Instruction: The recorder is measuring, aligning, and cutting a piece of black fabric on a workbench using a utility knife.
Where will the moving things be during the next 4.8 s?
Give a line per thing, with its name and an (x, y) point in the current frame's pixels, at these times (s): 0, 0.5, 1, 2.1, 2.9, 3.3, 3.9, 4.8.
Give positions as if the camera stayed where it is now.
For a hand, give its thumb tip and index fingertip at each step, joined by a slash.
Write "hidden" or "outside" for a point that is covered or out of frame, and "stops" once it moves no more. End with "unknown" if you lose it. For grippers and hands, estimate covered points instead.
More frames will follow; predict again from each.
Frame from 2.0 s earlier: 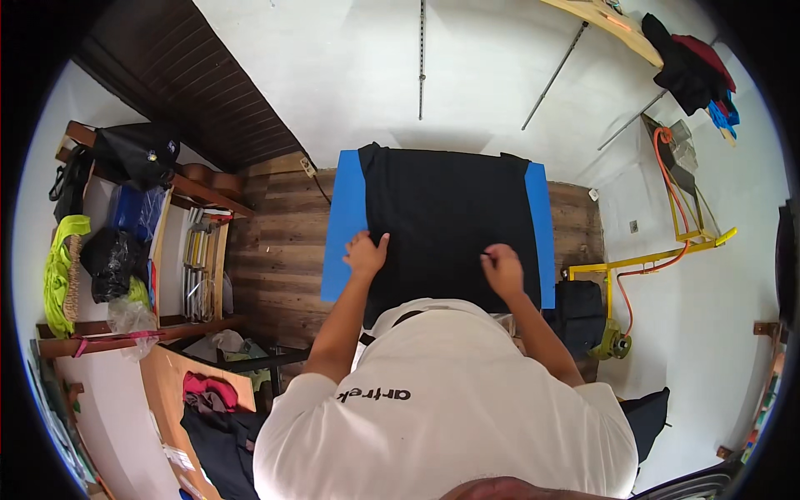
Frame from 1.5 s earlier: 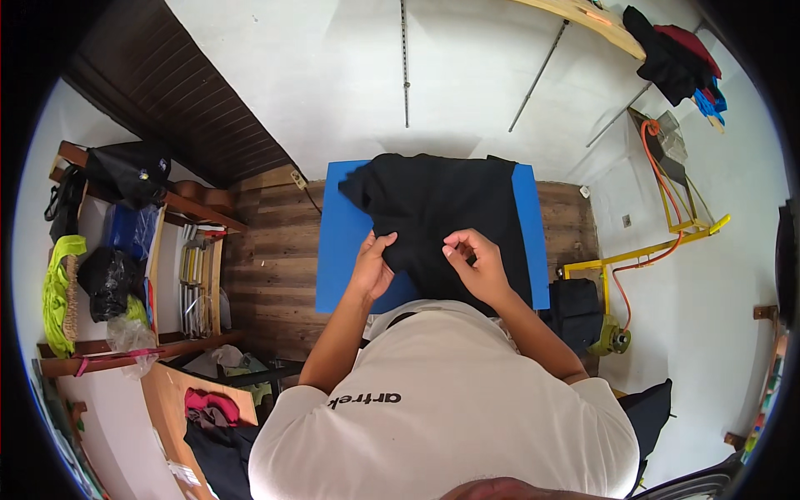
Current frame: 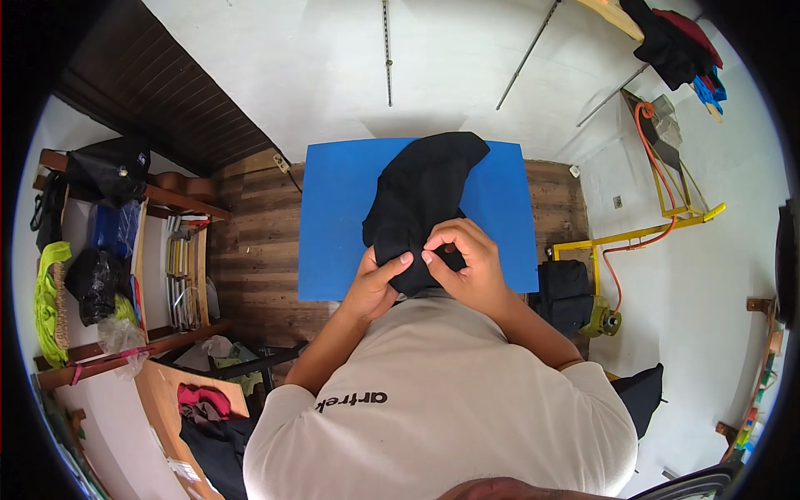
black T-shirt: (421, 206) (425, 207) (428, 207) (434, 208) (439, 205) (441, 203) (438, 206) (433, 204)
left hand: (407, 254)/(411, 236) (413, 252)/(421, 231) (414, 252)/(424, 235) (419, 252)/(432, 235) (428, 247)/(439, 231) (434, 247)/(443, 236) (436, 253)/(447, 239) (428, 247)/(440, 231)
right hand: (428, 252)/(434, 246) (457, 242)/(459, 248) (436, 254)/(444, 247) (442, 253)/(449, 244) (459, 247)/(464, 244) (455, 252)/(461, 243) (457, 250)/(462, 249) (449, 243)/(452, 240)

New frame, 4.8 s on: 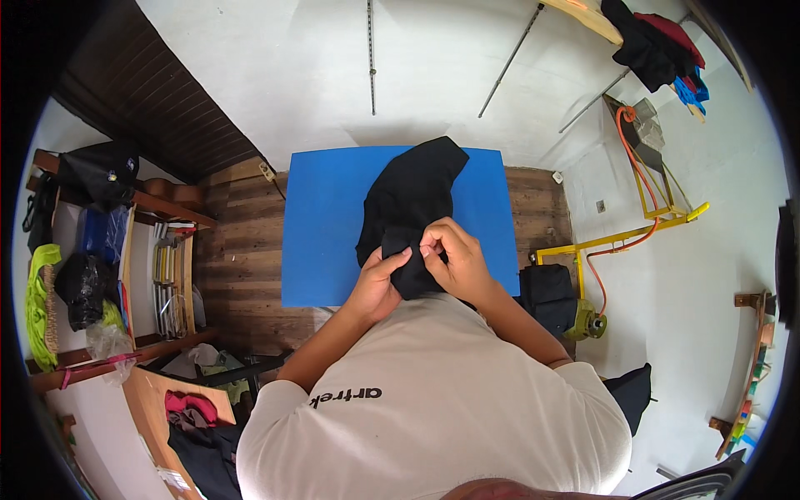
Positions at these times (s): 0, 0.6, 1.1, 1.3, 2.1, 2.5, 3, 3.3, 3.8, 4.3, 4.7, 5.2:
black T-shirt: (410, 209) (412, 212) (411, 216) (410, 217) (408, 240) (414, 240) (390, 215) (407, 165) (382, 214) (384, 227) stops
left hand: (405, 250)/(417, 236) (402, 250)/(412, 238) (400, 261)/(411, 247) (396, 264)/(406, 249) (367, 298)/(332, 284) (289, 251)/(307, 248) (239, 134)/(249, 130) (118, 206)/(127, 189) (320, 268)/(323, 272) (313, 295)/(308, 293) (306, 285)/(297, 291) (306, 279)/(302, 272)
right hand: (425, 247)/(429, 243) (432, 242)/(434, 239) (416, 244)/(413, 229) (410, 255)/(411, 233) (464, 291)/(469, 299) (522, 258)/(504, 242) (531, 123)/(518, 118) (647, 142)/(627, 121) (478, 254)/(485, 268) (481, 261)/(489, 276) stops

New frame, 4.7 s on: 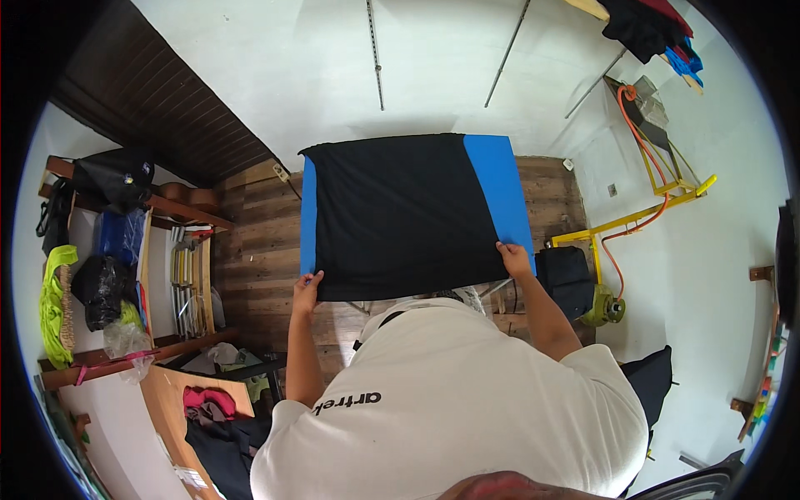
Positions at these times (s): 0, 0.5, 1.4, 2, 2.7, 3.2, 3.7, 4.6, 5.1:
left hand: (323, 273)/(315, 279) (324, 268)/(319, 262) (322, 269)/(318, 264) (325, 274)/(318, 276) (320, 287)/(314, 293) (333, 320)/(321, 324) (375, 259)/(367, 235) (366, 191)/(351, 167) (349, 171)/(340, 154)
right hand: (498, 243)/(501, 255) (498, 244)/(500, 256) (497, 244)/(498, 256) (498, 253)/(507, 265) (498, 263)/(507, 270) (505, 295)/(516, 299) (409, 257)/(410, 230) (442, 173)/(451, 152) (453, 154)/(462, 133)

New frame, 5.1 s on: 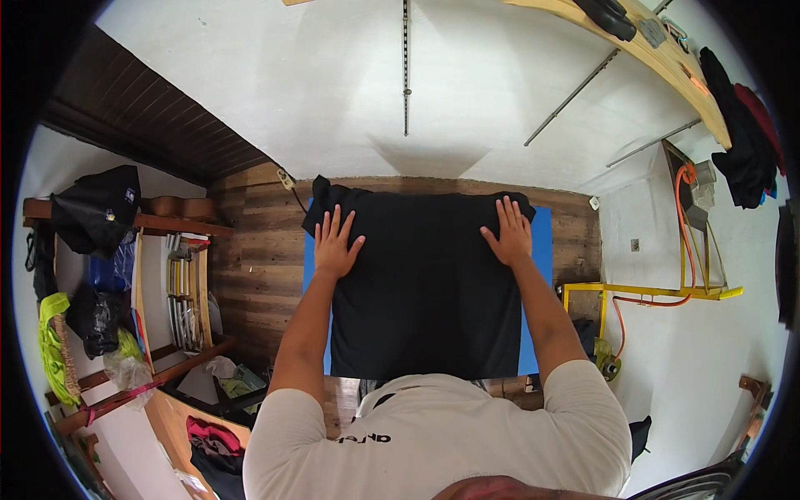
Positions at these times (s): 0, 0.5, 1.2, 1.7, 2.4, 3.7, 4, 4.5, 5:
left hand: (362, 235)/(351, 211) (407, 253)/(397, 226) (409, 281)/(401, 254) (367, 307)/(356, 282) (347, 343)/(338, 311) (339, 336)/(339, 312) (343, 322)/(334, 299) (361, 229)/(350, 203) (410, 260)/(395, 236)
right hand: (485, 226)/(500, 199) (429, 253)/(433, 227) (445, 274)/(455, 248) (470, 300)/(486, 276) (506, 319)/(527, 303) (505, 320)/(527, 304) (506, 320)/(527, 303) (510, 245)/(518, 222) (459, 260)/(470, 234)

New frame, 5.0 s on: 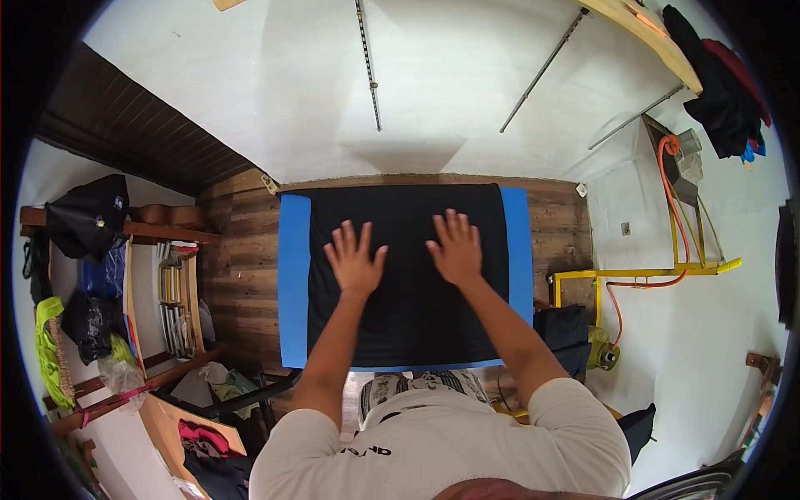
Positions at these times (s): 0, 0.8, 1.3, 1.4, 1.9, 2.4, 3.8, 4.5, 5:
black T-shirt: (409, 271) (408, 262) (405, 267) (407, 266) (406, 269) (406, 270) (388, 266) (381, 268) (383, 260)
left hand: (382, 249)/(365, 225) (360, 304)/(337, 279) (316, 319)/(309, 317) (311, 318)/(304, 315) (314, 341)/(305, 347) (383, 326)/(375, 315) (430, 312)/(417, 307) (400, 319)/(404, 302) (408, 331)/(387, 299)
right hand: (431, 246)/(441, 219) (464, 296)/(480, 270) (493, 315)/(506, 314) (499, 317)/(511, 317) (498, 327)/(501, 333) (496, 326)/(491, 335) (440, 331)/(446, 319) (426, 342)/(432, 334) (406, 342)/(402, 311)

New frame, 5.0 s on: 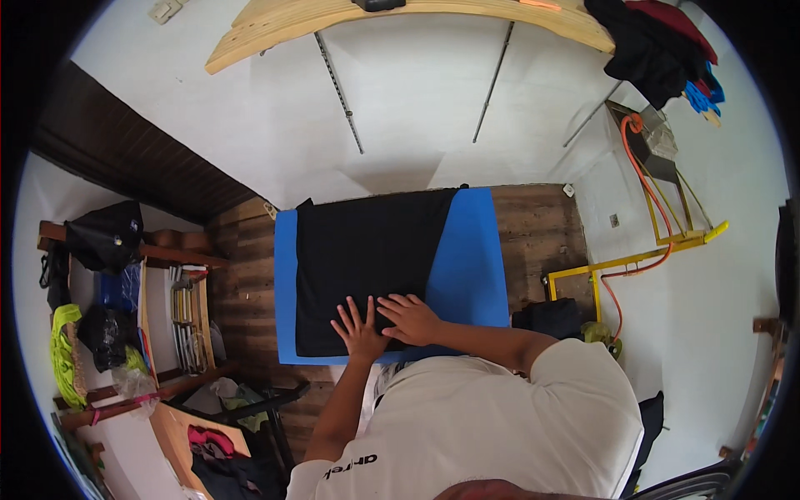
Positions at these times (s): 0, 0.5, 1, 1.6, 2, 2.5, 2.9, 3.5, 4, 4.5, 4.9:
black T-shirt: (365, 265) (366, 268) (366, 268) (366, 268) (366, 268) (366, 267) (373, 270) (379, 277) stops
right hand: (386, 335)/(382, 307) (463, 210)/(464, 190) (386, 355)/(371, 329) (455, 218)/(464, 194) (400, 328)/(390, 298) (393, 336)/(381, 323) (458, 327)/(461, 320) (445, 317)/(460, 292) (440, 325)/(450, 298) (455, 301)/(468, 277) (405, 270)/(410, 246)

